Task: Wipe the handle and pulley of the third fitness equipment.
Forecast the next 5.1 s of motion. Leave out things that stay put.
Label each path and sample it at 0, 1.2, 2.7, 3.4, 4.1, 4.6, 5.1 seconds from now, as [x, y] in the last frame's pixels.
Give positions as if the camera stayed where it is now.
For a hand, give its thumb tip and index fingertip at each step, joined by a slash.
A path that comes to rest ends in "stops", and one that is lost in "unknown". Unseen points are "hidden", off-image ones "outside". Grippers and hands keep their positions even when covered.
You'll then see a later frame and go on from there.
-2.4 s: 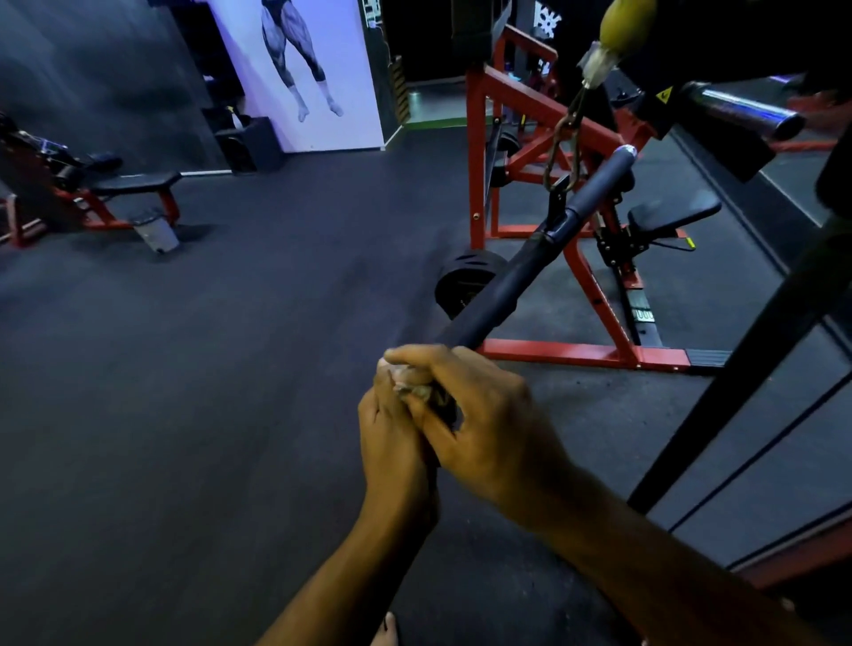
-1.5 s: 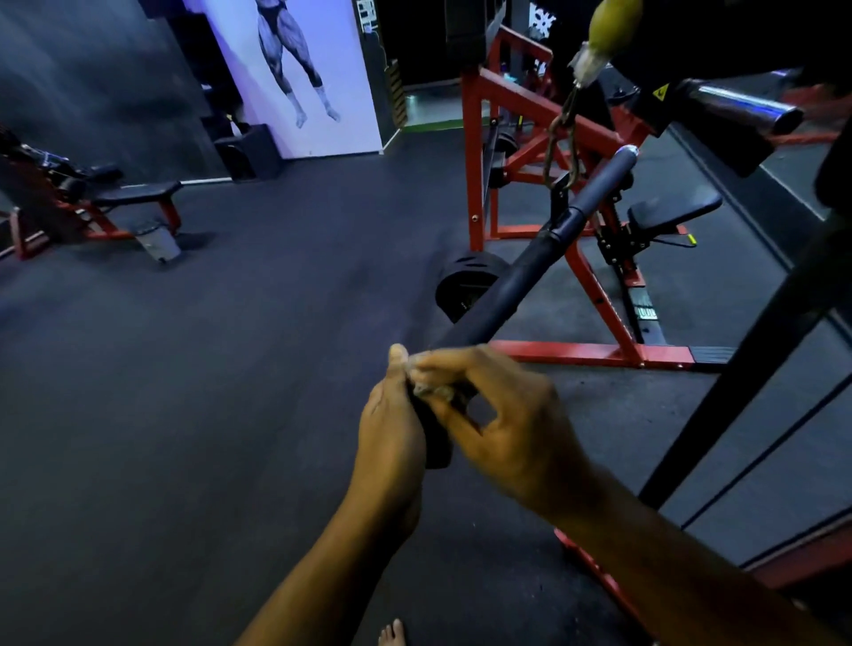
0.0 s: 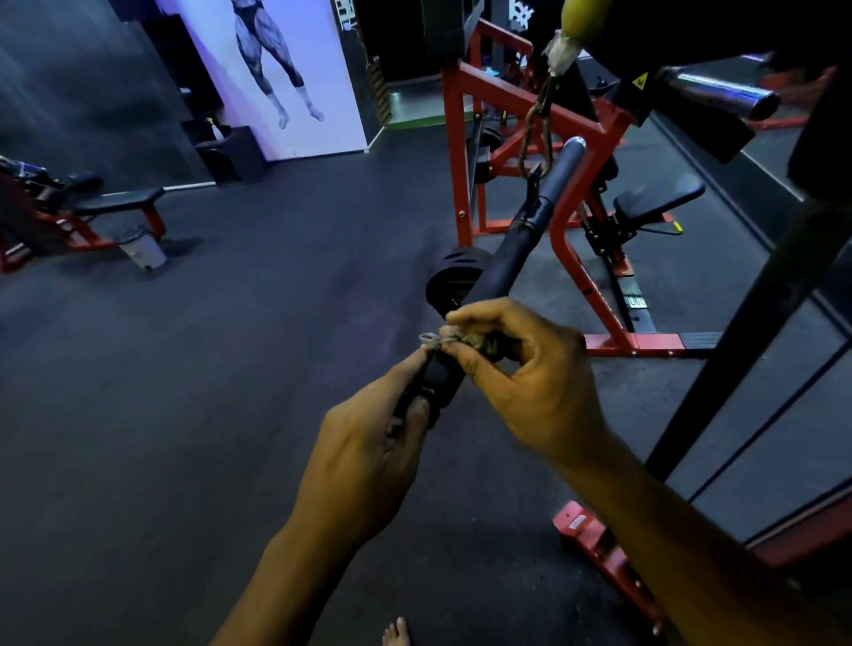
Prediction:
black straight bar cable handle: [516, 242] [526, 248] [510, 263] [513, 266] [509, 265] stops
small crumpled grey wipe: [459, 341] [474, 330] [446, 362] [435, 356] [415, 379] [448, 349] [452, 394]
left hand: [427, 397]/[439, 345] [421, 400]/[436, 430] [419, 407]/[444, 424] [442, 410]/[435, 377] [432, 411]/[424, 400] [427, 402]/[423, 417] [426, 406]/[448, 413]
right hand: [452, 342]/[457, 310] [462, 334]/[465, 316] [437, 367]/[436, 347] [423, 358]/[427, 340] [415, 384]/[413, 363] [440, 351]/[444, 333] [451, 397]/[452, 376]

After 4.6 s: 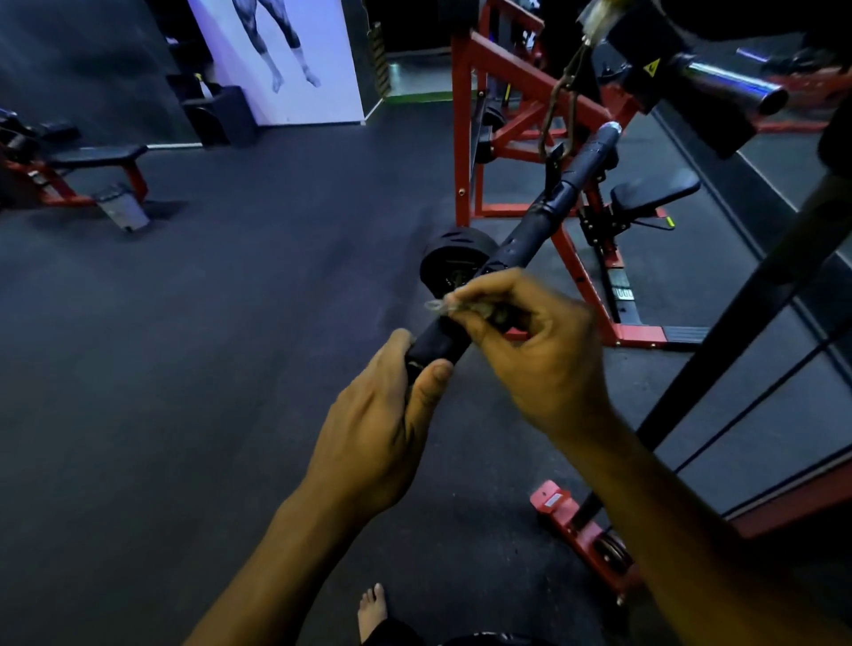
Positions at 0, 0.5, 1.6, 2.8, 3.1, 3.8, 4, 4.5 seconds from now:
black straight bar cable handle: [531, 232] [531, 232] [533, 218] [522, 205] [487, 186] [488, 174] [487, 182] [480, 194]
small crumpled grey wipe: [466, 309] [468, 354] [513, 319] [430, 314] [442, 234] [455, 247] [445, 269] [454, 261]
left hand: [446, 359]/[436, 376] [445, 363]/[460, 374] [422, 344]/[458, 386] [462, 351]/[458, 338] [427, 333]/[424, 305] [443, 306]/[438, 264] [431, 317]/[429, 264] [418, 335]/[414, 269]
right hand: [459, 311]/[463, 294] [467, 356]/[470, 336] [512, 328]/[513, 305] [441, 310]/[427, 289] [462, 238]/[459, 210] [454, 257]/[453, 238] [451, 286]/[443, 264] [464, 274]/[451, 253]

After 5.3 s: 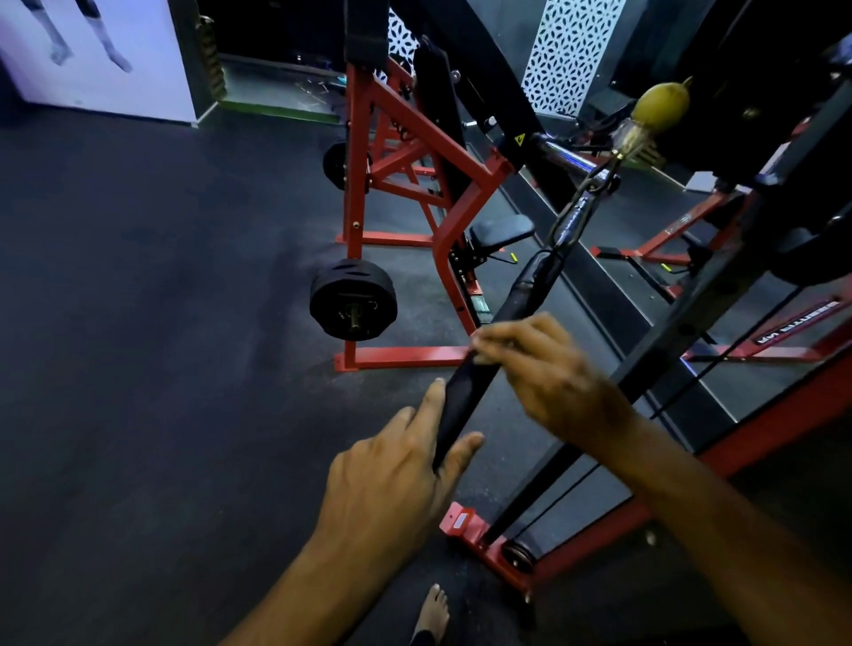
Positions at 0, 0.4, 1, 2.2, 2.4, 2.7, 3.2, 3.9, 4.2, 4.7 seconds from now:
black straight bar cable handle: [531, 285] [528, 296] [533, 308] [546, 266] [547, 271] [561, 275] [559, 273] [564, 286] [570, 291] [595, 292]
small crumpled grey wipe: [482, 352] [460, 365] [487, 349] [518, 298] [527, 309] [541, 299] [532, 304] [537, 335] [509, 382] [557, 309]
left hand: [483, 442]/[448, 360] [467, 428]/[442, 358] [468, 430]/[446, 371] [463, 440]/[436, 386] [466, 432]/[439, 376] [467, 421]/[456, 377] [480, 448]/[459, 413] [480, 473]/[488, 435] [495, 486]/[501, 453] [523, 500]/[525, 461]
right hand: [505, 359]/[480, 338] [488, 384]/[463, 363] [508, 369]/[485, 343] [520, 314]/[511, 296] [520, 316]/[518, 292] [547, 315]/[545, 287] [538, 314]/[528, 300] [535, 340]/[533, 323] [519, 397]/[513, 375] [565, 321]/[562, 303]

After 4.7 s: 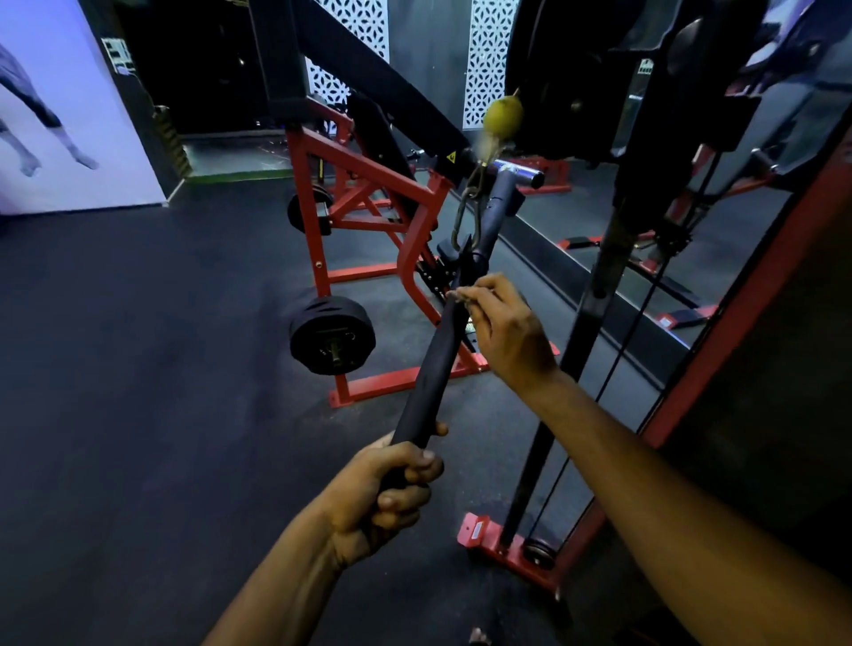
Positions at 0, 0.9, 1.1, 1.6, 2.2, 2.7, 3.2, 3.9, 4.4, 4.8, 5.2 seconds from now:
black straight bar cable handle: [469, 274] [465, 280] [471, 284] [467, 281] [468, 285] [448, 276] [446, 278] [460, 298] [464, 307] [474, 310] [499, 299]
small crumpled grey wipe: [461, 297] [440, 337] [431, 412] [436, 425] [431, 406] [433, 402] [432, 330] [414, 448] [434, 404] [449, 369] [478, 317]
left hand: [436, 463]/[445, 433] [443, 439]/[417, 407] [458, 453]/[439, 417] [434, 495]/[408, 420] [449, 447]/[407, 408] [460, 442]/[461, 437] [454, 456]/[441, 431] [443, 488]/[421, 463] [442, 497]/[417, 463] [450, 501]/[430, 488] [472, 503]/[457, 467]
right hand: [469, 307]/[465, 292] [455, 340]/[441, 334] [454, 425]/[431, 409] [461, 443]/[427, 425] [453, 415]/[429, 405] [452, 406]/[430, 397] [441, 331]/[431, 331] [436, 460]/[422, 454] [428, 480]/[406, 473] [458, 382]/[448, 365] [492, 335]/[474, 312]

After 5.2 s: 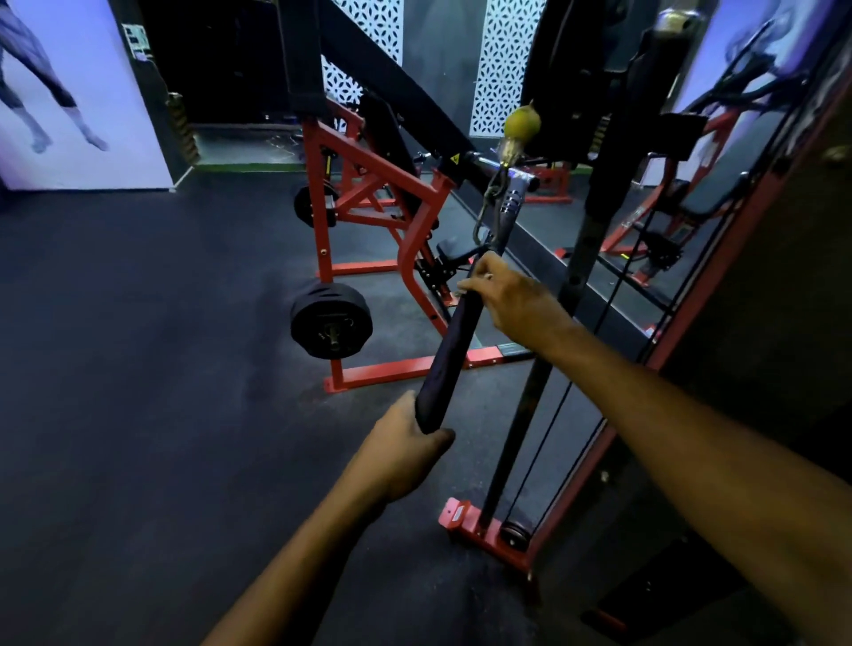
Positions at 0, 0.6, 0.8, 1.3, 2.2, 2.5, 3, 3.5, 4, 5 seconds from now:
black straight bar cable handle: [482, 266] [489, 273] [479, 277] [478, 277] [450, 278] [465, 275] [434, 263] [435, 261] [427, 256] [434, 260]
small crumpled grey wipe: [466, 286] [490, 277] [460, 310] [441, 367] [475, 299] [527, 277] [546, 283] [525, 285] [517, 296] [478, 266]
left hand: [450, 429]/[440, 402] [451, 445]/[452, 421] [448, 441]/[449, 420] [454, 439]/[450, 424] [451, 304]/[465, 272] [486, 296]/[482, 274] [477, 285]/[480, 271] [469, 285]/[476, 272] [462, 284]/[467, 273] [464, 289]/[480, 274]
right hand: [476, 302]/[462, 282] [503, 287]/[505, 274] [476, 317]/[473, 306] [457, 393]/[438, 360] [485, 299]/[479, 292] [526, 285]/[515, 261] [534, 300]/[557, 267] [521, 297]/[531, 280] [518, 315]/[524, 288] [468, 278]/[473, 266]

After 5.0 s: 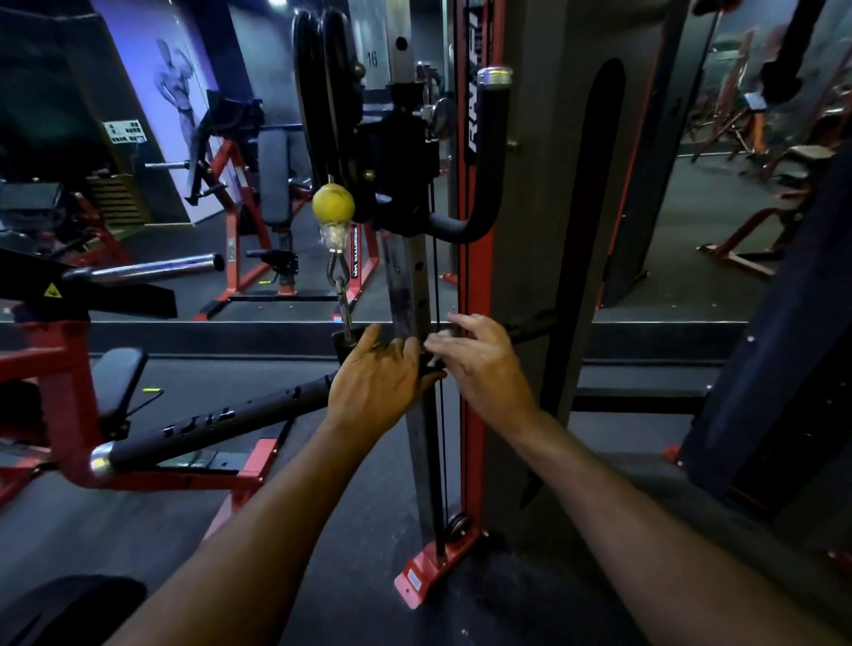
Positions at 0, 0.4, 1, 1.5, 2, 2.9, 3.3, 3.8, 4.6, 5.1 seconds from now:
black straight bar cable handle: [349, 384] [348, 380] [347, 372] [365, 372] [371, 376] [370, 370] [376, 368] [365, 372] [371, 372] [368, 378]
small crumpled grey wipe: [441, 341] [451, 346] [384, 341] [445, 312] [447, 313] [414, 332] [483, 289] [474, 291] [433, 311] [424, 325]
left hand: [431, 374]/[409, 353] [432, 370]/[409, 346] [323, 390]/[310, 384] [339, 389]/[329, 387] [352, 406]/[342, 406] [341, 394]/[338, 394] [343, 389]/[340, 391] [332, 395]/[331, 396] [339, 394]/[338, 396] [355, 427]/[342, 424]
right hand: [443, 359]/[431, 346] [460, 356]/[446, 334] [392, 353]/[378, 337] [448, 325]/[436, 310] [452, 325]/[443, 308] [417, 348]/[407, 331] [487, 293]/[478, 281] [478, 298]/[470, 285] [436, 320]/[428, 308] [429, 337]/[420, 326]

